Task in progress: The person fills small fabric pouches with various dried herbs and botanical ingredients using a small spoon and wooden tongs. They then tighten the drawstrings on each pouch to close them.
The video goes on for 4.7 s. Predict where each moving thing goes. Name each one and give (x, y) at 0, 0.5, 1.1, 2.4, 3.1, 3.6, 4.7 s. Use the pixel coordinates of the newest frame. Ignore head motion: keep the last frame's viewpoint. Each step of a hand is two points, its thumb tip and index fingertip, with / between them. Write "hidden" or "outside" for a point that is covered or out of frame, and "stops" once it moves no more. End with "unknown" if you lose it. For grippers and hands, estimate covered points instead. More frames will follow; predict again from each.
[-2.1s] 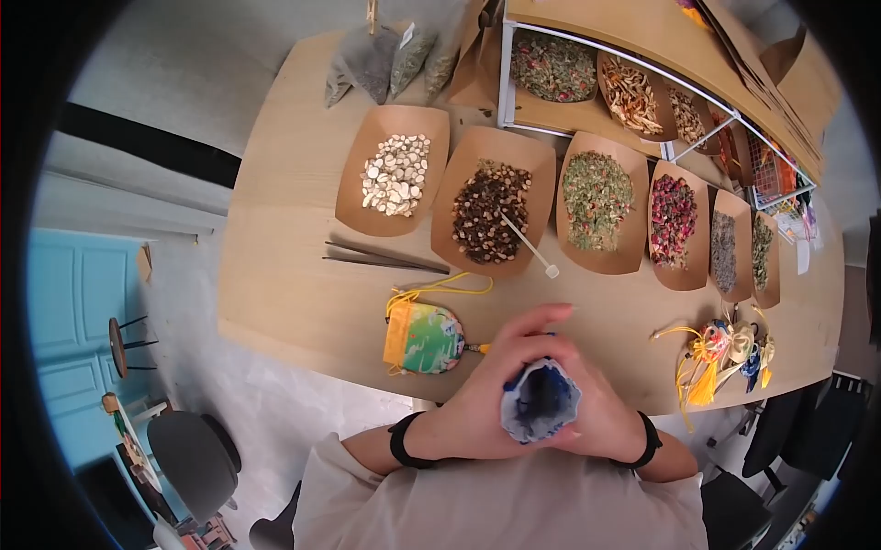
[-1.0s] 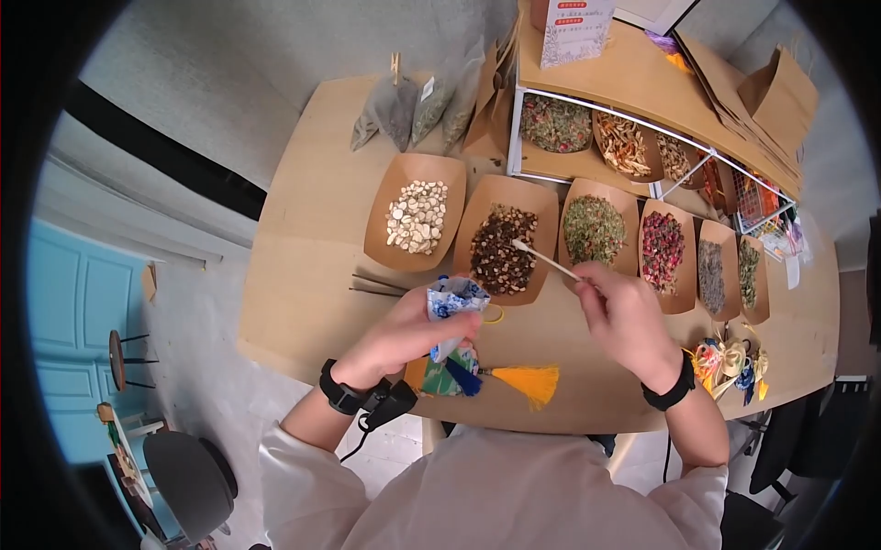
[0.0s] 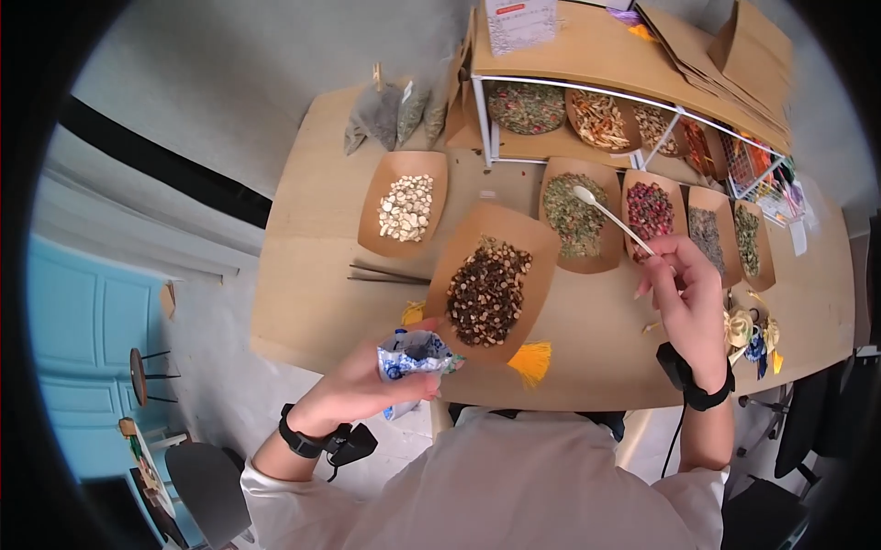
blue and white floral fabric pouch: (416, 362) (534, 379) (577, 324) (559, 333) (528, 376) (545, 334) (544, 367)
small white spoon: (614, 220) (716, 323) (686, 319) (701, 317) (678, 367) (698, 297) (736, 356)
paper tray of dark brown herb pieces: (490, 285) (611, 374) (628, 339) (618, 341) stops
left hand: (437, 381)/(438, 327) (543, 407)/(561, 364) (595, 351)/(594, 323) (567, 385)/(585, 332) (551, 411)/(560, 362) (566, 382)/(571, 322) (568, 399)/(568, 347)
right hand: (651, 258)/(643, 254) (725, 357)/(718, 351) (695, 351)/(689, 346) (714, 349)/(707, 347) (702, 386)/(703, 371) (728, 327)/(726, 313) (738, 379)/(735, 380)

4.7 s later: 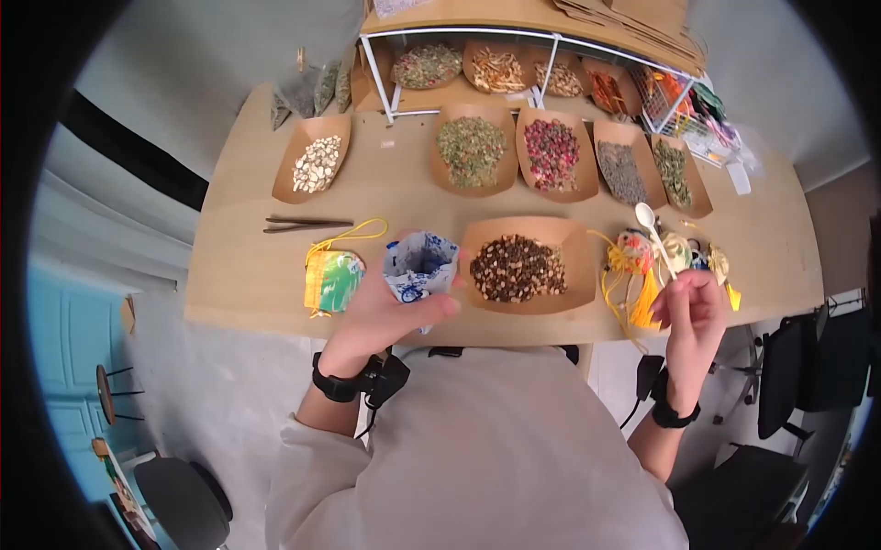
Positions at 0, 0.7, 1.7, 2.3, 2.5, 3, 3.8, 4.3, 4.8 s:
blue and white floral fabric pouch: (420, 268) (484, 222) (419, 231) (391, 260) (383, 257) (364, 254) (330, 249) (373, 255) (419, 263)
small white spoon: (658, 242) (702, 236) (644, 232) (599, 225) (582, 222) (613, 212) (678, 211) (615, 230) (580, 254)
left hand: (453, 304)/(447, 249) (525, 243)/(510, 211) (440, 261)/(443, 229) (431, 268)/(411, 248) (425, 268)/(403, 240) (413, 280)/(392, 226) (362, 269)/(354, 225) (405, 283)/(397, 238) (444, 309)/(435, 239)
right hand: (675, 281)/(672, 284) (713, 281)/(712, 281) (661, 265)/(660, 263) (628, 246)/(628, 247) (615, 239)/(616, 238) (642, 263)/(638, 256) (691, 274)/(687, 265) (650, 268)/(648, 263) (618, 261)/(615, 261)

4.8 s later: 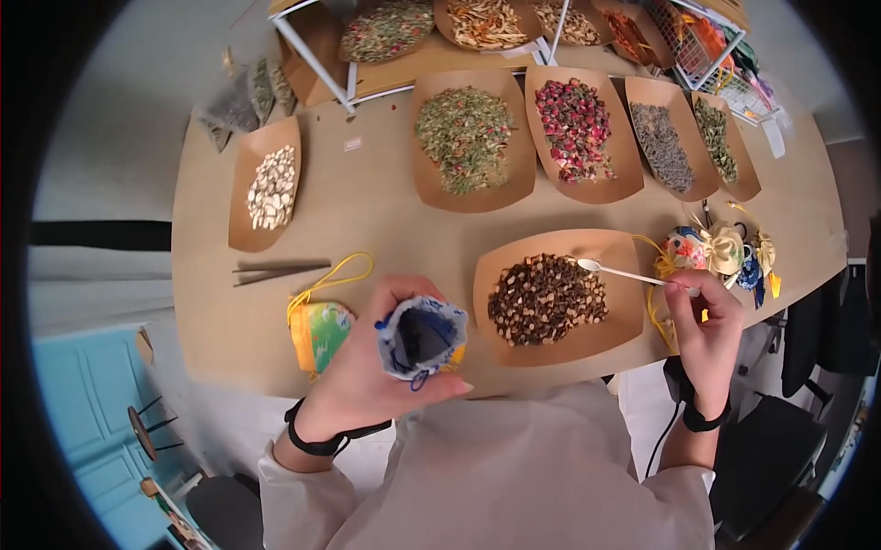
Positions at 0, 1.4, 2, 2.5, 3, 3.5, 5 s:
blue and white floral fabric pouch: (421, 338) (495, 321) (482, 331) (480, 324) (492, 320) (495, 322) (506, 326)
small white spoon: (624, 274) (617, 286) (629, 289) (600, 287) (600, 282) (563, 333) (571, 334)
left hand: (463, 389)/(437, 303) (515, 350)/(480, 278) (501, 363)/(469, 286) (497, 363)/(468, 288) (502, 357)/(480, 276) (505, 359)/(484, 282) (520, 364)/(494, 283)
right hand: (671, 286)/(668, 284) (658, 302)/(655, 303) (685, 307)/(685, 300) (643, 296)/(643, 290) (647, 294)/(645, 292) (637, 348)/(636, 344) (638, 343)/(636, 341)

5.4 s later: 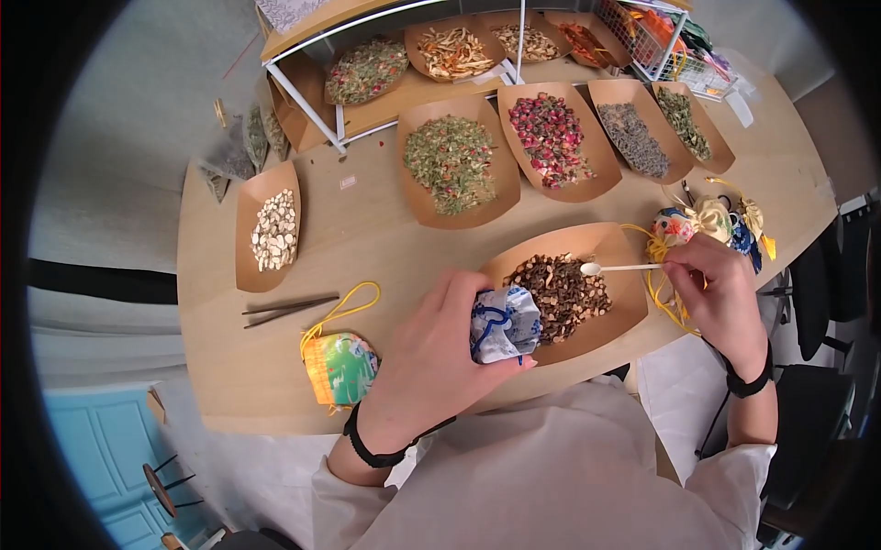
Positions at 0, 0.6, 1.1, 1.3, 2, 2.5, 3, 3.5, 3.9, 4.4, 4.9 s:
small white spoon: (622, 268) (602, 277) (569, 317) (559, 336) (609, 276) (596, 285) (589, 292) (619, 286) (598, 286) (596, 294) (603, 255)
right hand: (675, 266)/(673, 263) (648, 273)/(643, 275) (637, 313)/(631, 306) (631, 326)/(624, 323) (660, 263)/(656, 263) (641, 277)/(635, 278) (648, 284)/(646, 284) (671, 281)/(668, 279) (642, 281)/(639, 285) (658, 283)/(651, 286) (656, 249)/(652, 243)

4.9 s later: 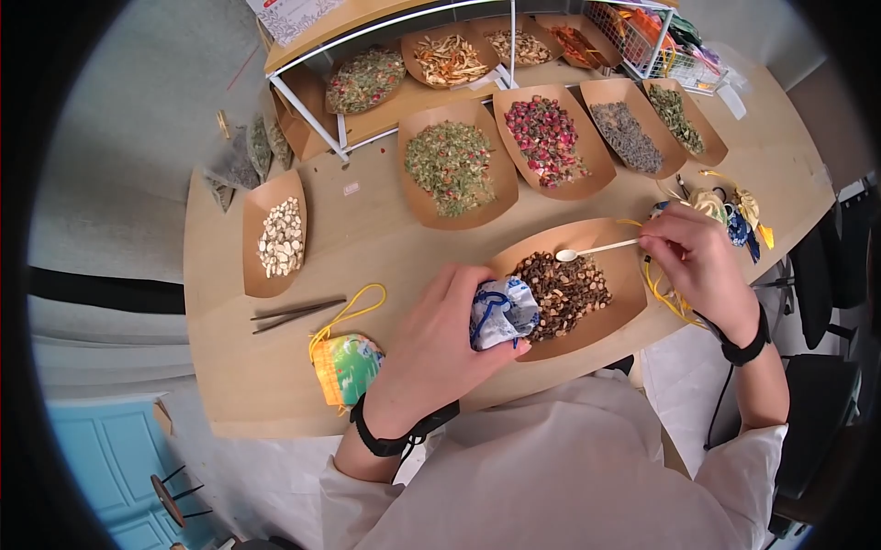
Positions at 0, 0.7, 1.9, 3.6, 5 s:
small white spoon: (600, 249) (591, 280) (589, 265) (581, 280) (608, 265)
right hand: (652, 241)/(647, 236) (633, 269)/(627, 275) (640, 257)/(634, 256) (628, 275)/(621, 277) (658, 264)/(652, 263)

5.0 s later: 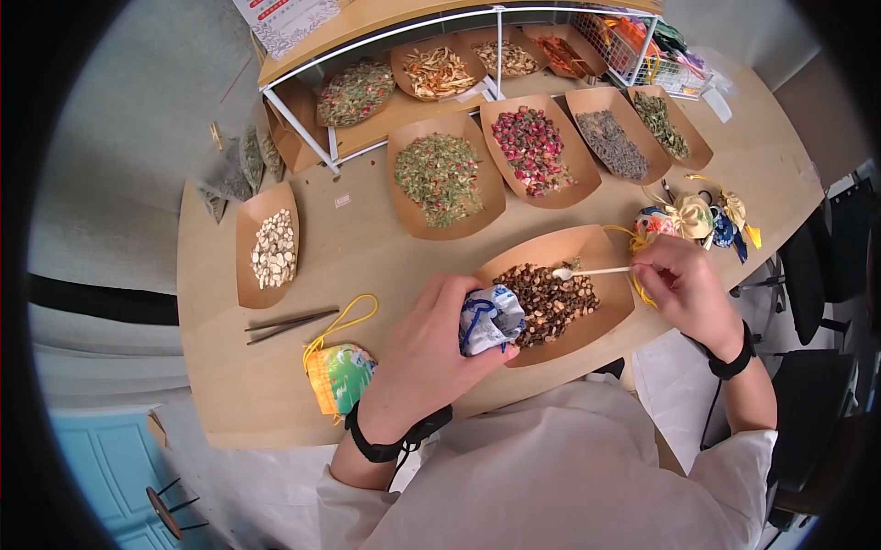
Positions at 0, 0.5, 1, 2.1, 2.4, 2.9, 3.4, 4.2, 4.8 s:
small white spoon: (595, 271) (584, 290) (565, 299) (584, 294) (586, 285) (589, 257) (578, 293) (561, 302) (601, 297)
right hand: (644, 268)/(638, 267) (620, 284)/(616, 289) (617, 290)/(613, 294) (628, 287)/(622, 295) (632, 278)/(626, 286) (644, 261)/(641, 260) (623, 284)/(617, 288) (620, 291)/(616, 292) (648, 292)/(646, 292)

